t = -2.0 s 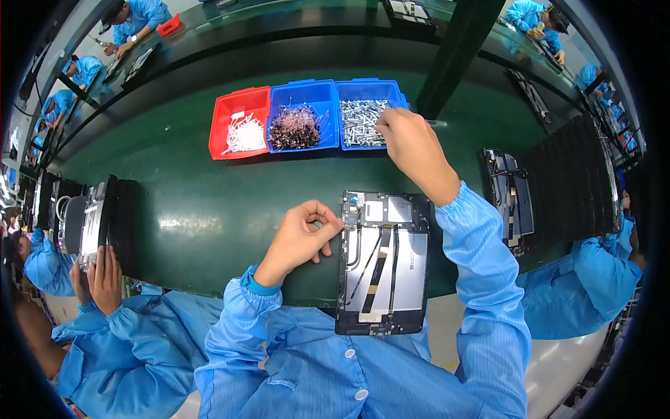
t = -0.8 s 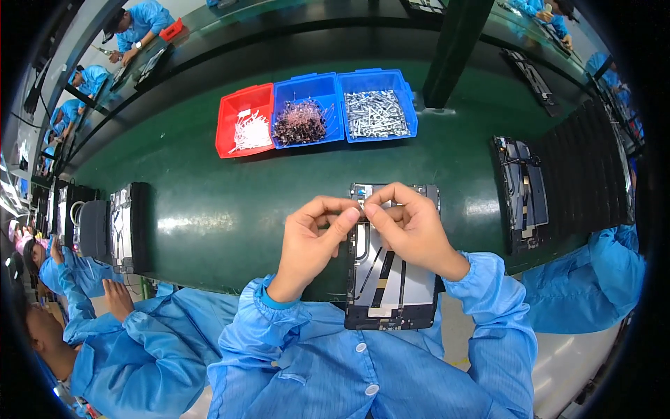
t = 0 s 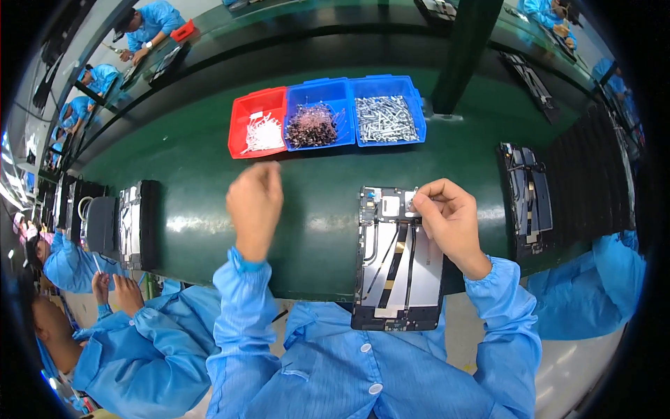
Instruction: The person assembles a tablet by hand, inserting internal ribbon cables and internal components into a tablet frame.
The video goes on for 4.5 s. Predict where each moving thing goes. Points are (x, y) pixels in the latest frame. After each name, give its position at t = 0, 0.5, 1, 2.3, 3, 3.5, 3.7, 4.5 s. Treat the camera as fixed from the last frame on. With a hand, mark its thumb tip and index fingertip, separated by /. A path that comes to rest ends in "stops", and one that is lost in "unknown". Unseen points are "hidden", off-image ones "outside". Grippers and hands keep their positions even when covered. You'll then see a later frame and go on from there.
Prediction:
open tablet frame on foam pad: (399, 258) (398, 270) (336, 200) (343, 198) (352, 200) (321, 193) (387, 223) (534, 197)
small silver strip component: (412, 203) (418, 223) (375, 255) (369, 259) (384, 257) hidden hidden hidden
left hand: (280, 170)/(275, 172) (391, 257)/(393, 252) (349, 244)/(328, 213) (352, 241)/(336, 210) (364, 239)/(338, 202) (326, 243)/(303, 213) (353, 235)/(352, 210) (390, 252)/(379, 215)
right hand: (417, 200)/(416, 199) (427, 217)/(430, 218) (385, 249)/(386, 244) (376, 259)/(383, 259) (384, 247)/(387, 224) (443, 242)/(454, 194) (463, 256)/(458, 219) (565, 223)/(561, 216)

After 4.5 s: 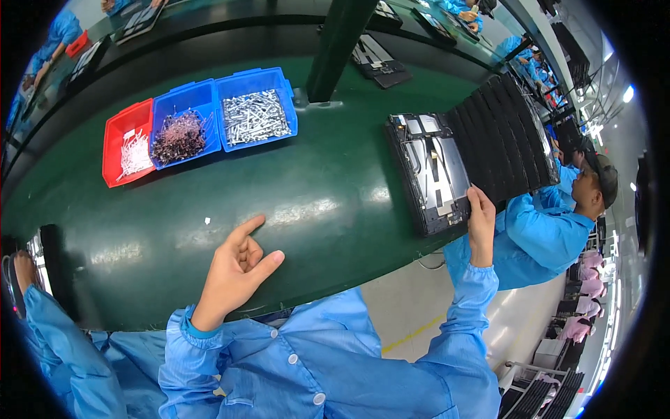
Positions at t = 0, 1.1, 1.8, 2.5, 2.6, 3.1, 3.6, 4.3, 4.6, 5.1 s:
open tablet frame on foam pad: hidden hidden hidden (415, 57) (427, 76) (366, 234) (286, 250) (283, 253) (277, 255) (277, 255)
left hand: (280, 257)/(262, 220) (254, 261)/(253, 240) (242, 268)/(241, 252) (206, 233)/(207, 222) (206, 235)/(208, 222) (156, 192)/(152, 189) (189, 218)/(186, 189) (229, 217)/(238, 188) (204, 179)/(202, 156) (192, 135)/(186, 132)
right hand: (471, 190)/(466, 184) (403, 124)/(430, 102) (351, 57)/(347, 62) (438, 69)/(435, 73) (467, 105)/(461, 103) (425, 280)/(425, 250) (348, 358)/(338, 344) (325, 322)/(342, 261) (338, 285)/(352, 240) (360, 226)/(353, 227)

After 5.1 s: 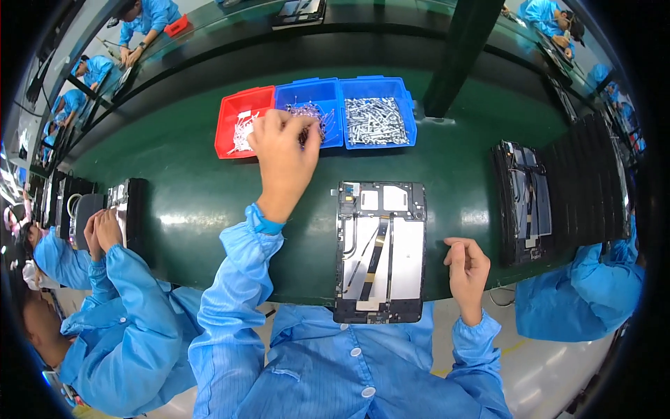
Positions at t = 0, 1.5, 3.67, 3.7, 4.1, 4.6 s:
left hand: (315, 128)/(309, 124) (330, 225)/(328, 219) (340, 221)/(332, 219) (345, 221)/(337, 218) (324, 218)/(313, 220) (328, 224)/(320, 223)
right hand: (454, 244)/(447, 244) (356, 224)/(358, 221) (361, 213)/(366, 210) (365, 207)/(369, 204) (552, 231)/(557, 226) (593, 250)/(574, 240)

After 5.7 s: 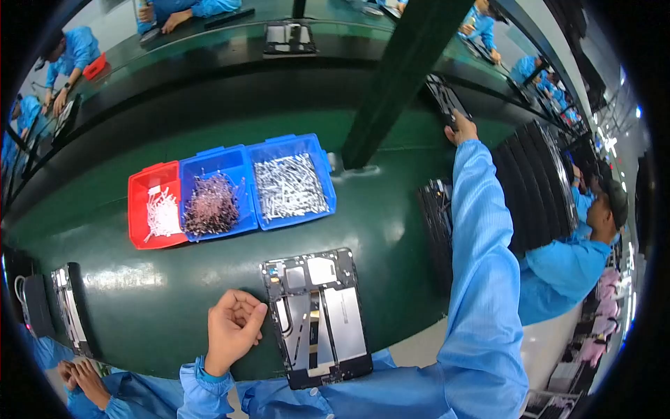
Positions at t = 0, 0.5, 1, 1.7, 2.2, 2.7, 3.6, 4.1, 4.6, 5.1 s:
open tablet frame on foam pad: (446, 101) (448, 95) (389, 263) stops
stack of black foam pads: (532, 189) (532, 189) (532, 189) (521, 178) (479, 106) (456, 87) (456, 108) stops
left hand: (263, 306)/(255, 307) (262, 302)/(255, 302) (264, 301)/(257, 302) (268, 300)/(260, 301) (265, 299)/(255, 300) (261, 299)/(253, 299) (214, 228)/(207, 217) (263, 222)/(261, 215) (275, 191)/(277, 188) (366, 280)/(339, 245)
right hand: (454, 108)/(455, 116) (460, 102)/(463, 112) (390, 307)/(388, 316) (529, 227)/(513, 226) (497, 139)/(483, 142) (474, 117)/(464, 121) (409, 312)/(408, 301) (408, 305)/(408, 296) (418, 299)/(421, 288) (409, 266)/(429, 241)

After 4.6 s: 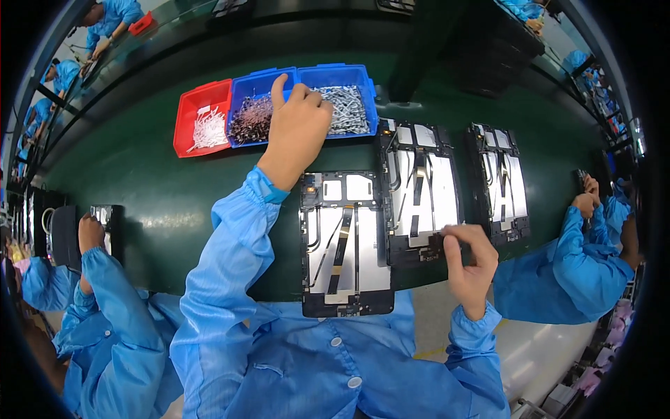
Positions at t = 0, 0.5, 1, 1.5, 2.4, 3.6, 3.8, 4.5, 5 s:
open tablet frame on foam pad: (421, 192) (420, 195) (380, 239) (346, 246) stops
small dark component with pink film: hidden hidden hidden hidden hidden (252, 117) (256, 136) (310, 242) (305, 208)
left hand: (320, 114)/(322, 113) (400, 210)/(377, 173) (341, 271)/(321, 216) (329, 326)/(307, 259) (311, 237)/(290, 204) (246, 123)/(243, 121) (256, 142)/(253, 141) (309, 246)/(301, 237) (293, 212)/(292, 209)
right hand: (449, 238)/(454, 227) (444, 208)/(466, 188) (422, 264)/(436, 228) (386, 268)/(399, 236) (397, 257)/(410, 218) (424, 213)/(416, 212) (420, 214)/(417, 205) (328, 250)/(325, 243) (320, 216)/(320, 210)

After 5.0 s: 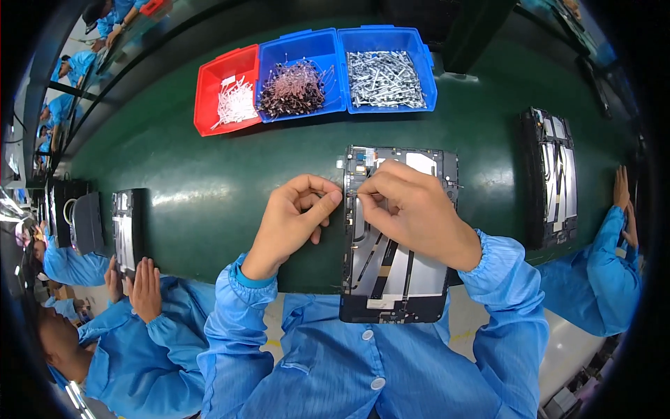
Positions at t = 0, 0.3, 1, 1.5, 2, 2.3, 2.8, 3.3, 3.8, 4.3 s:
small silver strip component: hidden hidden hidden hidden hidden hidden hidden (372, 174) (368, 185) (366, 205)
left hand: (337, 196)/(335, 191) (340, 197)/(337, 195) (338, 199)/(336, 196) (337, 202)/(334, 197) (350, 194)/(341, 183) (355, 194)/(347, 186) (341, 191)/(332, 186) (349, 186)/(347, 168) (364, 202)/(364, 192) (353, 203)/(355, 204)
right hand: (368, 204)/(369, 198) (366, 206)/(367, 199) (362, 209)/(371, 202) (366, 207)/(367, 200) (379, 200)/(386, 197) (401, 113)/(402, 111) (405, 88)/(406, 91) (393, 178)/(398, 170) (377, 191)/(374, 181) (386, 212)/(382, 211)

